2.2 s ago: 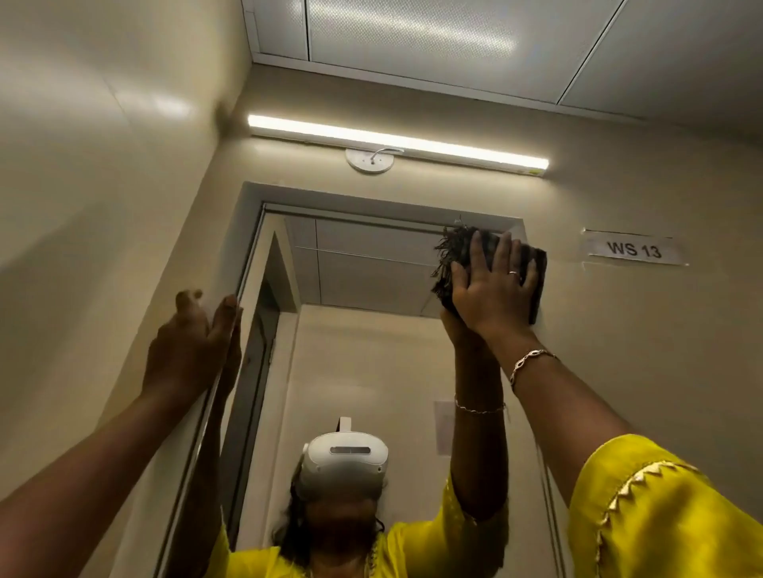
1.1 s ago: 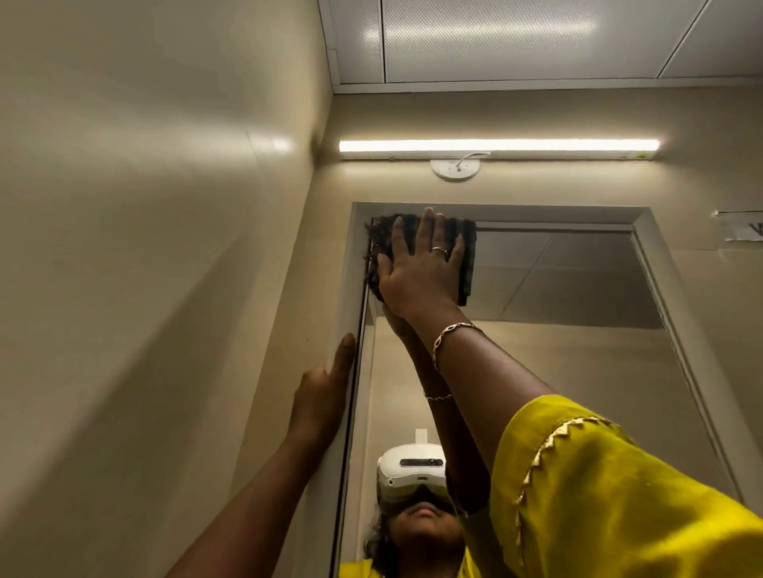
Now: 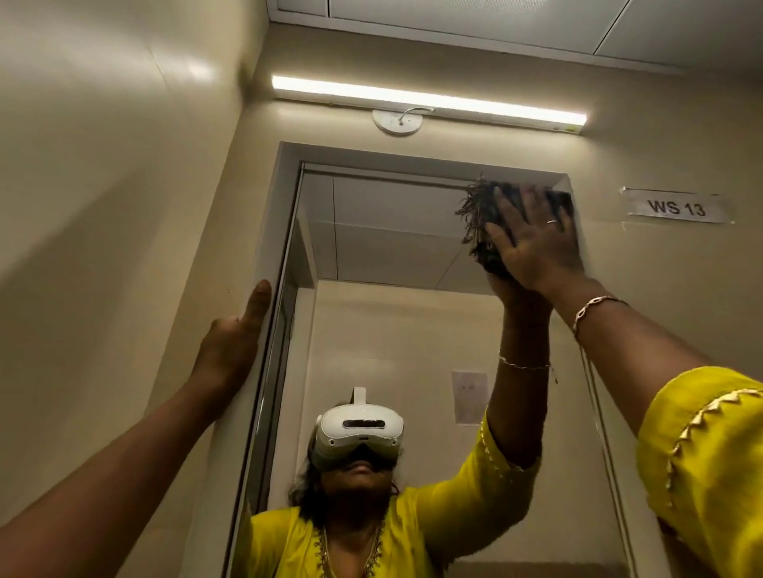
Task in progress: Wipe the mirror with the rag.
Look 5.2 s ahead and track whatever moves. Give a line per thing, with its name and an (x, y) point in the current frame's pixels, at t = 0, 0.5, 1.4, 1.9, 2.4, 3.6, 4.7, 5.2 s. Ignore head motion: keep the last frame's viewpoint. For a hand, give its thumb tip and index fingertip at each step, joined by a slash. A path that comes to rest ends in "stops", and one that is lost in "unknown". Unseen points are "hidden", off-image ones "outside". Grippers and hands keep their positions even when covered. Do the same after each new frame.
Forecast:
striped fringed rag: (521, 229) (490, 247) (339, 239) (471, 260) (537, 270) (371, 282) (509, 311) (352, 302)
left hand: (272, 286)/(273, 335) (268, 284)/(272, 339) (263, 282)/(269, 342) (268, 278)/(275, 337) (266, 279)/(272, 341) (258, 279)/(273, 338) (248, 358)/(239, 352) (251, 372)/(254, 408)
right hand: (491, 226)/(498, 185) (451, 231)/(476, 196) (295, 245)/(296, 198) (436, 263)/(437, 216) (496, 261)/(514, 222) (329, 285)/(338, 237) (466, 293)/(503, 261) (300, 290)/(337, 244)

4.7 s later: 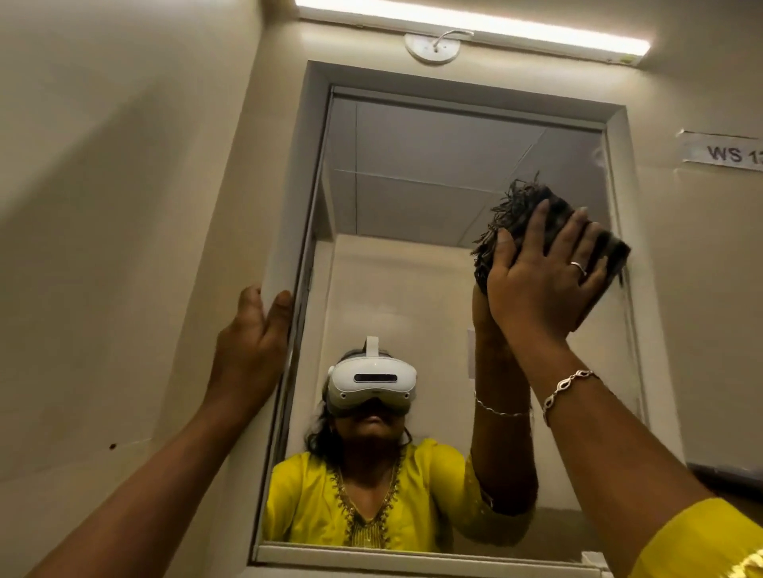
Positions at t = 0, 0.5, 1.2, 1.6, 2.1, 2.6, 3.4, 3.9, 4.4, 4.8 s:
striped fringed rag: (550, 253) (385, 236) (424, 255) (598, 273) (545, 275) (346, 267) (538, 309) (594, 325) (411, 311) (345, 308)
left hand: (281, 286)/(270, 284) (285, 299)/(285, 339) (278, 316)/(267, 365) (281, 316)/(263, 372) (274, 310)/(267, 373) (266, 319)/(269, 370) (265, 309)/(264, 380) (264, 314)/(265, 379) (256, 313)/(268, 379) (236, 315)/(271, 377)
right hand: (506, 232)/(548, 199) (333, 221)/(371, 174) (374, 254)/(397, 205) (556, 266)/(573, 219) (496, 266)/(522, 220) (293, 264)/(323, 218) (493, 306)/(513, 254) (548, 311)/(583, 269) (358, 303)/(399, 258) (290, 314)/(318, 260)

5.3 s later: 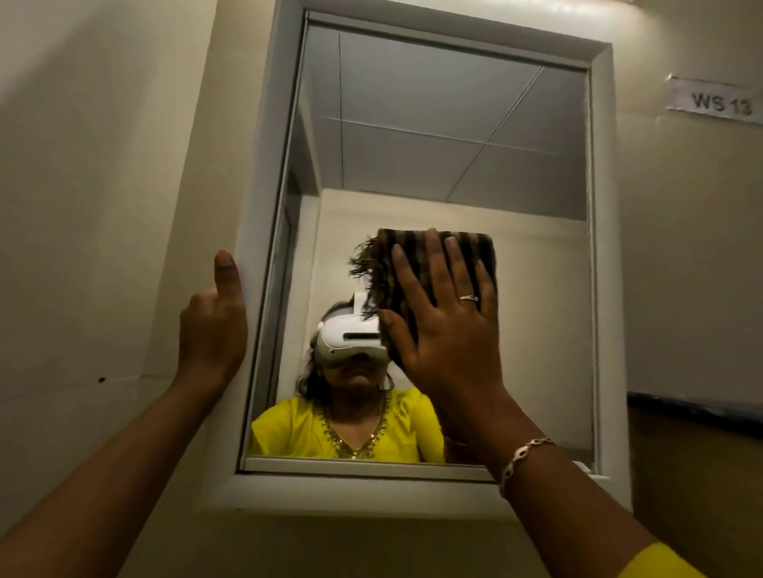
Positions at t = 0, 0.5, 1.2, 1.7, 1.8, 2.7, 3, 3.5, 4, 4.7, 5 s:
striped fringed rag: (434, 294) (571, 308) (356, 323) (333, 348) (352, 354) (540, 368) (442, 373) (301, 371) (311, 408) (479, 419) (516, 417)
left hand: (224, 251)/(244, 319) (231, 248)/(245, 316) (208, 260)/(230, 278) (195, 264)/(235, 303) (194, 260)/(249, 277) (208, 252)/(228, 285) (197, 262)/(231, 287) (177, 259)/(261, 303) (244, 267)/(245, 311) (246, 268)/(261, 320) (375, 328)/(328, 297)
right hand: (389, 304)/(405, 247) (529, 295)/(558, 252) (300, 320)/(336, 266) (282, 367)/(295, 303) (304, 374)/(314, 310) (494, 355)/(536, 318) (383, 373)/(425, 320) (259, 421)/(254, 350) (307, 459)/(258, 418) (482, 465)/(430, 435) (518, 470)/(468, 430)

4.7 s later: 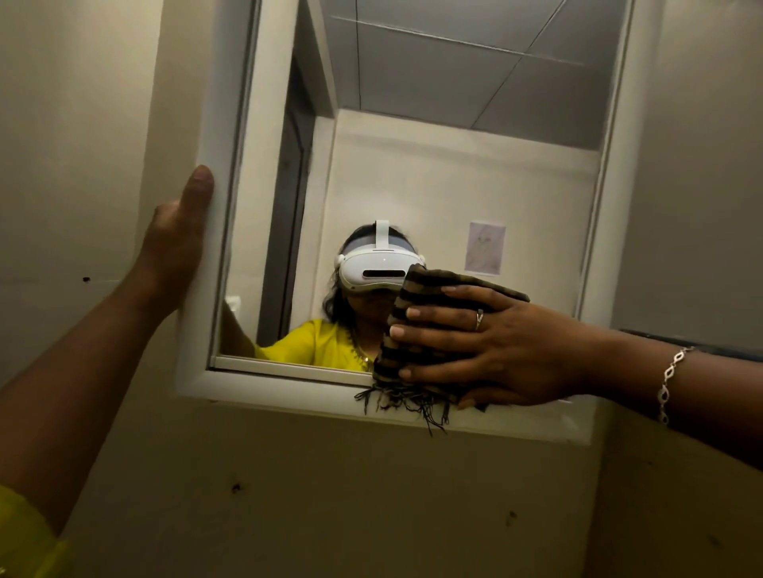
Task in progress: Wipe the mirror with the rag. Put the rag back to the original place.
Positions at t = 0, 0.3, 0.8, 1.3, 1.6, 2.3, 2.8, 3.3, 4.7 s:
striped fringed rag: (448, 338) (486, 339) (573, 351) (627, 358) (642, 318) outside outside outside outside
left hand: (208, 166)/(229, 226) (336, 234)/(296, 203) (560, 432)/(524, 355) (571, 400)/(532, 331) (634, 378)/(571, 303) outside outside outside outside
right hand: (446, 381)/(397, 350) (481, 388)/(436, 349) (548, 389)/(514, 362) (621, 390)/(574, 362) (667, 324)/(631, 308) outside outside outside outside

